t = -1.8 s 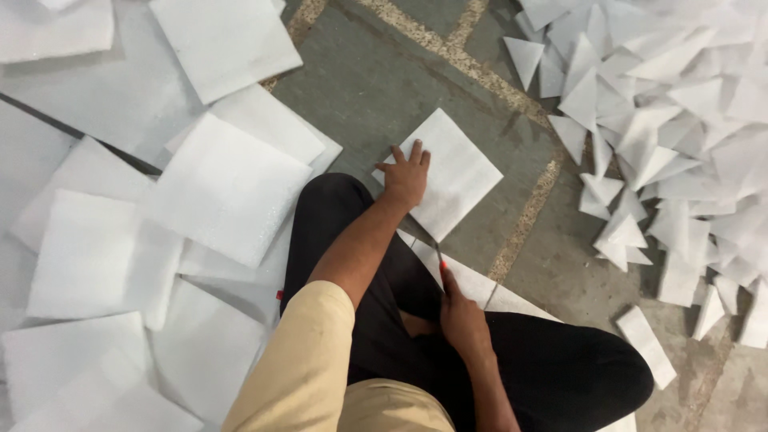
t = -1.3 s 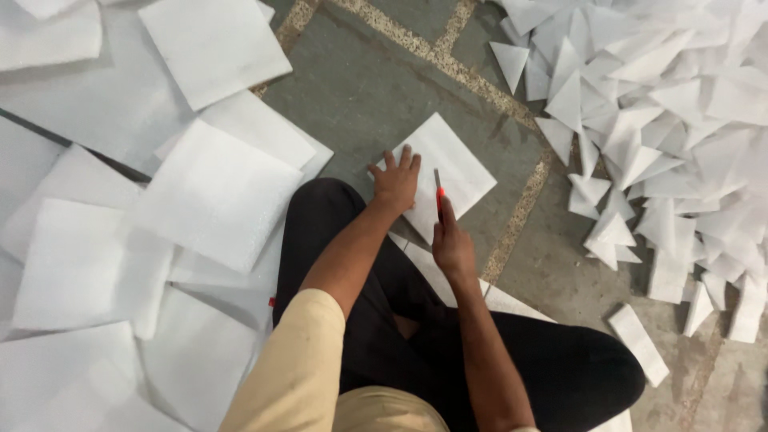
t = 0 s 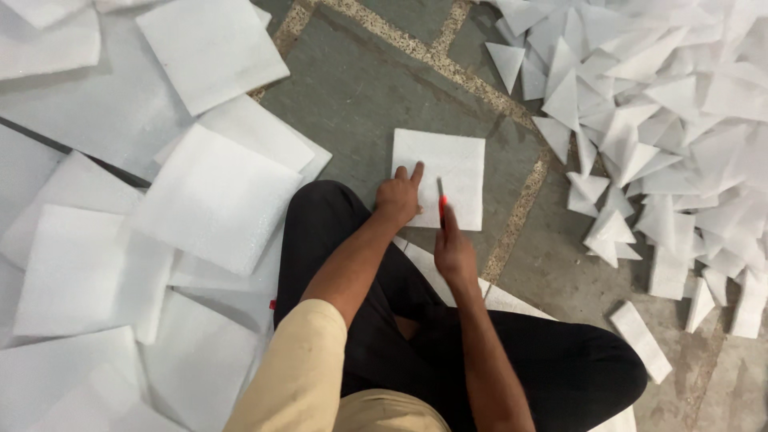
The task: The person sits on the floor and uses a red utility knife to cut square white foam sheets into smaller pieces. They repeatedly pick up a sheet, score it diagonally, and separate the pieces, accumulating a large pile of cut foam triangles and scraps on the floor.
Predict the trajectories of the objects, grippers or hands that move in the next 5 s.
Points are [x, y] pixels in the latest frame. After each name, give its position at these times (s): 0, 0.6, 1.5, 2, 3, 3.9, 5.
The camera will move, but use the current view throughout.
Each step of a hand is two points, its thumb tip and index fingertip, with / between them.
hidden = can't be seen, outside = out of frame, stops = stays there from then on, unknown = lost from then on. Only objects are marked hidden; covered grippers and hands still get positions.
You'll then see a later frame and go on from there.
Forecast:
red utility knife: [443, 204] [440, 169] [446, 179] [447, 161] [499, 212] [474, 232] [545, 244]
square white foam sheet: [438, 179] [436, 179] [438, 175] [440, 176] [457, 205] [441, 222] [475, 238]
left hand: [421, 213]/[417, 164] [419, 210]/[418, 160] [421, 204]/[425, 161] [421, 202]/[428, 161] [440, 189]/[428, 169] [436, 197]/[434, 182] [451, 214]/[438, 188]
right hand: [439, 233]/[449, 203] [438, 194]/[442, 166] [442, 206]/[451, 177] [443, 186]/[448, 160] [483, 220]/[479, 223] [451, 243]/[454, 239] [517, 252]/[530, 257]

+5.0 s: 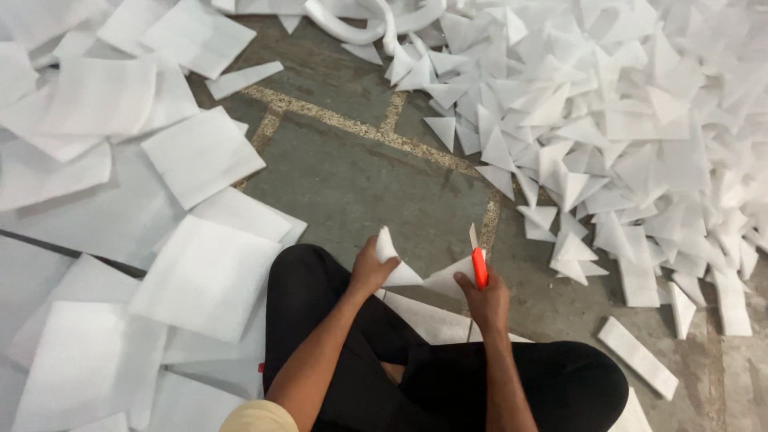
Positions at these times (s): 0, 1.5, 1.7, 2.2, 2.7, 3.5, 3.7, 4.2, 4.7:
red utility knife: [479, 264] [462, 270] [463, 268] [470, 265] [375, 232] [367, 188] [364, 185] [390, 289] [387, 256]
square white foam sheet: [204, 280] [199, 284] [200, 272] [393, 220] [378, 224] [379, 228] [378, 228] [376, 229] [371, 220]
left hand: [394, 257]/[380, 237] [260, 309]/[209, 270] [240, 269]/[234, 250] [365, 203]/[349, 181] [357, 240]/[357, 204] [359, 231]/[357, 207] [359, 224]/[357, 206] [357, 231]/[355, 207] [365, 255]/[346, 214]
right hand: [456, 277]/[470, 279] [450, 281]/[450, 280] [451, 280]/[453, 275] [460, 282]/[462, 268] [376, 251]/[384, 214] [373, 215]/[371, 189] [370, 209]/[368, 183] [399, 320]/[397, 289] [392, 284]/[395, 256]

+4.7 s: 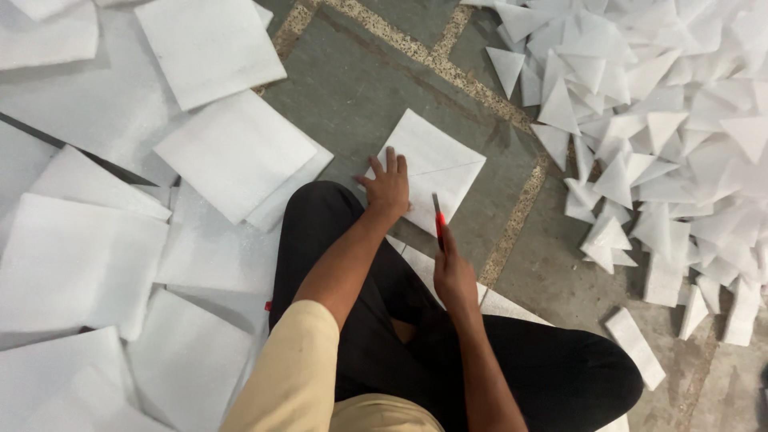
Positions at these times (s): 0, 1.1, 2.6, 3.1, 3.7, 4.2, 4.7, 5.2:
red utility knife: [440, 222] [433, 277] [446, 251] [453, 246] [444, 163] [440, 160] [465, 233] [506, 210]
square white foam sheet: [422, 172] [429, 181] [432, 166] [438, 172] [434, 178] [434, 179] [442, 181] [453, 207]
left hand: [409, 210]/[398, 160] [410, 212]/[413, 158] [408, 184]/[409, 185] [413, 189]/[419, 175] [415, 209]/[423, 160] [414, 207]/[423, 160] [416, 201]/[433, 170] [437, 191]/[423, 165]
right hand: [440, 254]/[448, 224] [437, 308]/[441, 277] [447, 278]/[454, 250] [449, 276]/[461, 248] [440, 192]/[449, 163] [440, 189]/[444, 164] [462, 266]/[472, 252] [484, 218]/[480, 222]

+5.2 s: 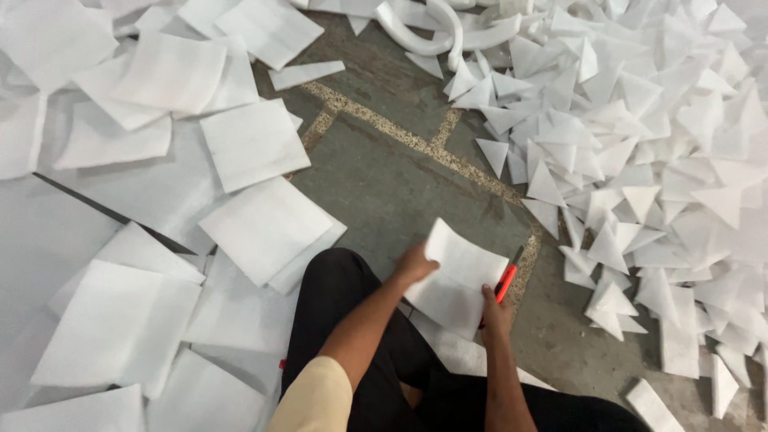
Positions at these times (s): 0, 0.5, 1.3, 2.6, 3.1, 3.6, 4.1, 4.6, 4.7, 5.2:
red utility knife: [506, 281] [489, 282] [470, 300] [547, 335] [494, 307] [481, 298] [501, 301] [441, 276] [437, 256] [425, 205]
square white foam sheet: [456, 278] [459, 273] [444, 318] hidden hidden hidden hidden hidden hidden hidden
square white foam sheet: [265, 230] [265, 230] [265, 230] [265, 230] [261, 238] [338, 194] [437, 259] [421, 241] stops
left hand: [440, 263]/[427, 241] [457, 267]/[458, 257] [439, 332]/[449, 301] [568, 236]/[571, 182] [309, 265]/[280, 223] [342, 199]/[342, 194] [424, 235]/[410, 204] [401, 249]/[411, 212] [402, 264]/[409, 217] [410, 275]/[411, 220]
right hand: [486, 289]/[483, 292] [471, 283]/[478, 276] [448, 321]/[474, 292] [544, 319]/[528, 321] [475, 319]/[478, 309] [463, 316]/[473, 299] [479, 319]/[485, 305] [436, 300]/[451, 273] [432, 285]/[444, 257] [424, 228]/[428, 203]

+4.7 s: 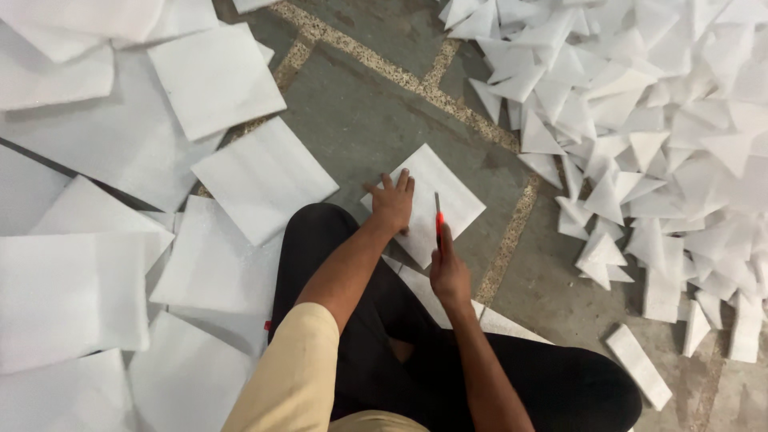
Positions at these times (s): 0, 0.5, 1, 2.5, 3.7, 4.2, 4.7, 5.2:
red utility knife: [439, 223] [427, 167] [431, 262] [437, 267] [436, 229] [445, 268] [439, 180] [436, 226]
square white foam sheet: [424, 205] [423, 205] [422, 206] [431, 194] [430, 199] [434, 193] stops
left hand: [401, 230]/[409, 179] [410, 241]/[411, 182] [409, 242]/[410, 182] [412, 226]/[417, 176] [417, 233]/[414, 184] [415, 218]/[413, 210] [416, 222]/[420, 178] [416, 221]/[419, 179]
right hand: [434, 254]/[447, 224] [425, 192]/[430, 164] [433, 289]/[434, 258] [440, 295]/[441, 265] [437, 248]/[438, 223] [442, 298]/[452, 269] [436, 206]/[443, 179] [435, 249]/[440, 222]

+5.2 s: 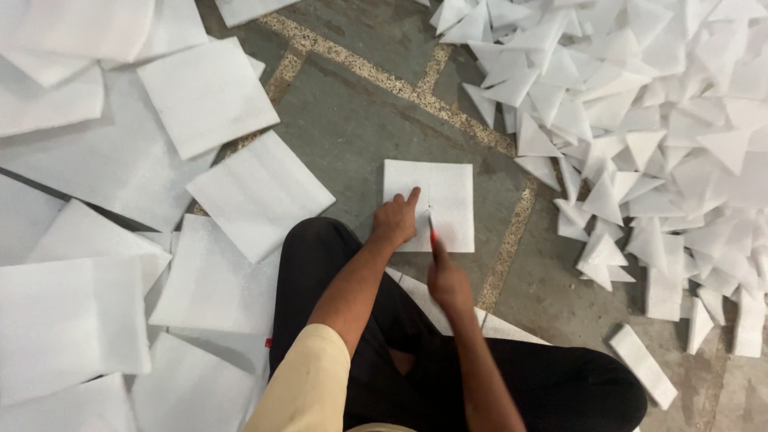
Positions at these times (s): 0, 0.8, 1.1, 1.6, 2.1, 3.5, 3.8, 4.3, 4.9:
red utility knife: [434, 238] [485, 249] [493, 248] [479, 231] [468, 244] [464, 305] [553, 292] [507, 308] [555, 301]
square white foam sheet: [428, 205] [442, 224] [440, 227] [442, 237] [439, 246] [441, 313] [415, 275] [447, 353] hidden
left hand: [414, 232]/[416, 189] [417, 201]/[405, 171] [417, 202]/[405, 186] [440, 208]/[438, 198] [431, 231]/[434, 222] [440, 331]/[440, 287] [433, 292]/[415, 242] [472, 362]/[471, 315] [510, 192]/[502, 143]
right hand: [434, 261]/[438, 233] [469, 261]/[468, 262] [474, 252]/[473, 256] [459, 238]/[456, 236] [449, 257]/[441, 255] [440, 329]/[462, 298] [517, 306]/[532, 295] [506, 318]/[512, 296] [542, 299]/[537, 288]

